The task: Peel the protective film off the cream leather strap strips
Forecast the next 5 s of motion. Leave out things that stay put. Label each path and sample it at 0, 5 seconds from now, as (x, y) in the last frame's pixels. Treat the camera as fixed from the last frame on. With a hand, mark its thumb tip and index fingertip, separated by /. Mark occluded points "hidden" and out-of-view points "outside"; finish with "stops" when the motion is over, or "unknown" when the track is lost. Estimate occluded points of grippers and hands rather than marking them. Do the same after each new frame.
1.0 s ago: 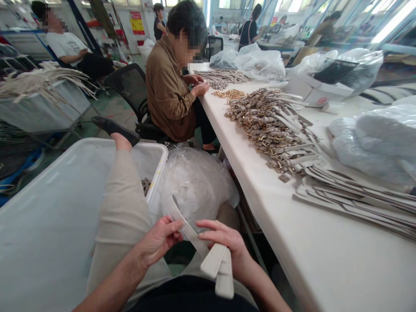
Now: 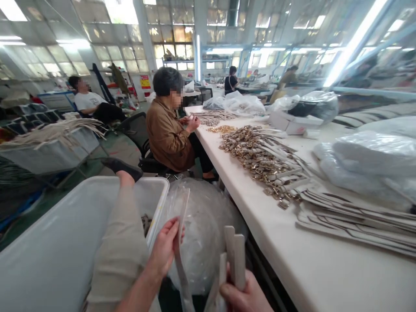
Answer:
left hand: (180, 221)/(178, 220) (181, 258)/(177, 271)

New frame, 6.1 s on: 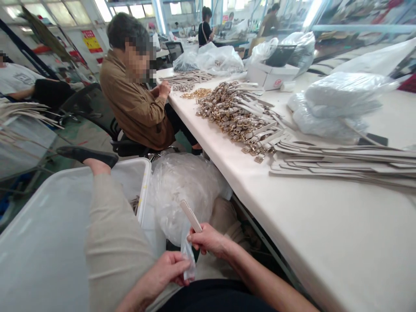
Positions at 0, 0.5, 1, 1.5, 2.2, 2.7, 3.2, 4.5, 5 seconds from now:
bunch of cream leather straps: (192, 218) (200, 226) (187, 231) (151, 261) (140, 267) (153, 254) hidden (139, 308) (165, 245)
cream leather strap: hidden hidden hidden (132, 278) (105, 297) (103, 293) (114, 279) (99, 302) (132, 292)
clear plastic film sleeve: (188, 256) (158, 267) (124, 279) (85, 294) (55, 307) outside (62, 298) (65, 306) (102, 302)
right hand: (188, 241)/(192, 243) (200, 222)/(195, 235) (181, 247)/(188, 259) (142, 282)/(160, 288) (128, 299)/(139, 289) (125, 289)/(136, 271) unknown

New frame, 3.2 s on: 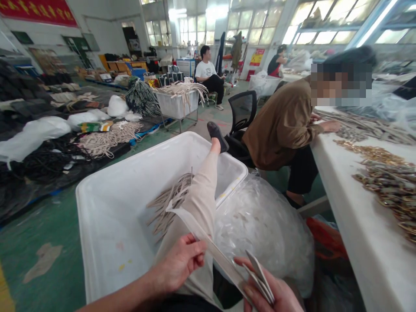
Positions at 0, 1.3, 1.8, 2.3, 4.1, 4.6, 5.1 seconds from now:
bunch of cream leather straps: hidden outside (283, 294) (310, 274) hidden outside (258, 237)
cream leather strap: (211, 247) (212, 258) (187, 253) (256, 261) (125, 176) hidden hidden
clear plastic film sleeve: (185, 218) (193, 231) (174, 234) (256, 261) (125, 176) hidden hidden
left hand: (210, 245)/(207, 242) (222, 270)/(219, 266) (155, 197)/(162, 191) (249, 275)/(250, 278) (125, 184)/(125, 173) (188, 190)/(189, 185) unknown

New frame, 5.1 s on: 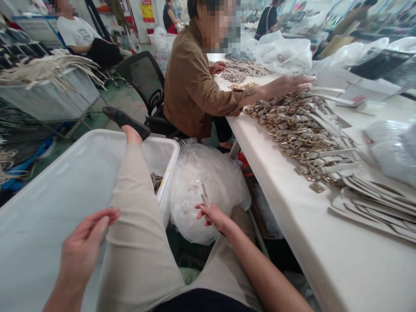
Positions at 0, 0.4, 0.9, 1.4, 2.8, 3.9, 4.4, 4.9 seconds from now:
bunch of cream leather straps: (205, 196) (188, 194) (189, 203) (191, 196) (234, 177) (228, 205) (202, 212) (213, 199)
clear plastic film sleeve: hidden hidden hidden hidden hidden (184, 226) (195, 242) (189, 231)
right hand: (200, 207)/(196, 208) (184, 203)/(185, 203) (184, 206)/(186, 205) (186, 205)/(187, 207) (218, 191)/(211, 183) (217, 217)/(211, 215) (194, 230)/(197, 234) (203, 217)/(201, 222)

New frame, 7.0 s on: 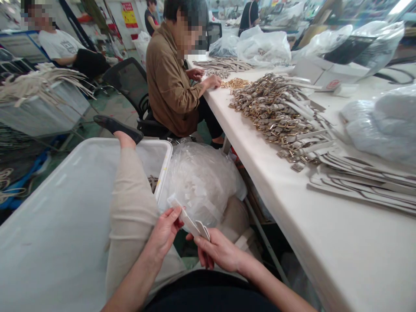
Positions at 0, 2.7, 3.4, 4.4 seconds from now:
bunch of cream leather straps: (203, 231) (183, 238) (213, 270) (181, 265)
cream leather strap: (189, 222) (149, 252) (158, 258) (96, 276)
clear plastic film sleeve: (176, 204) (106, 258) (105, 259) (80, 258)
left hand: (182, 207)/(182, 209) (126, 258)/(134, 254) (120, 259)/(116, 264) (65, 236)/(69, 224)
right hand: (191, 238)/(188, 245) (167, 250)/(188, 253) (191, 287)/(179, 265) (168, 276)/(174, 281)

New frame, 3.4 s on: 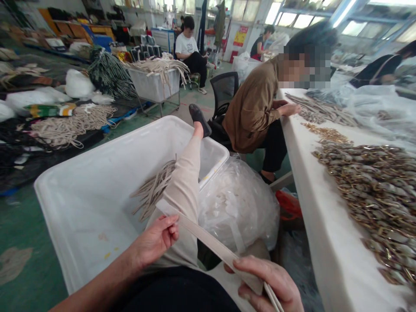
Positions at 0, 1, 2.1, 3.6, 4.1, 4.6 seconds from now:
bunch of cream leather straps: (273, 297) (224, 264) (316, 245) hidden (262, 267) (266, 271)
cream leather strap: (211, 243) (154, 216) (251, 241) (149, 196) hidden hidden
clear plastic film sleeve: (170, 211) (152, 197) (251, 241) (149, 196) hidden hidden
left hand: (180, 219)/(173, 220) (154, 176)/(156, 170) (226, 253)/(218, 263) (156, 184)/(155, 180) (203, 173)/(201, 175) unknown
right hand: (238, 291)/(235, 264) (215, 264)/(209, 270) (294, 228)/(278, 226) unknown

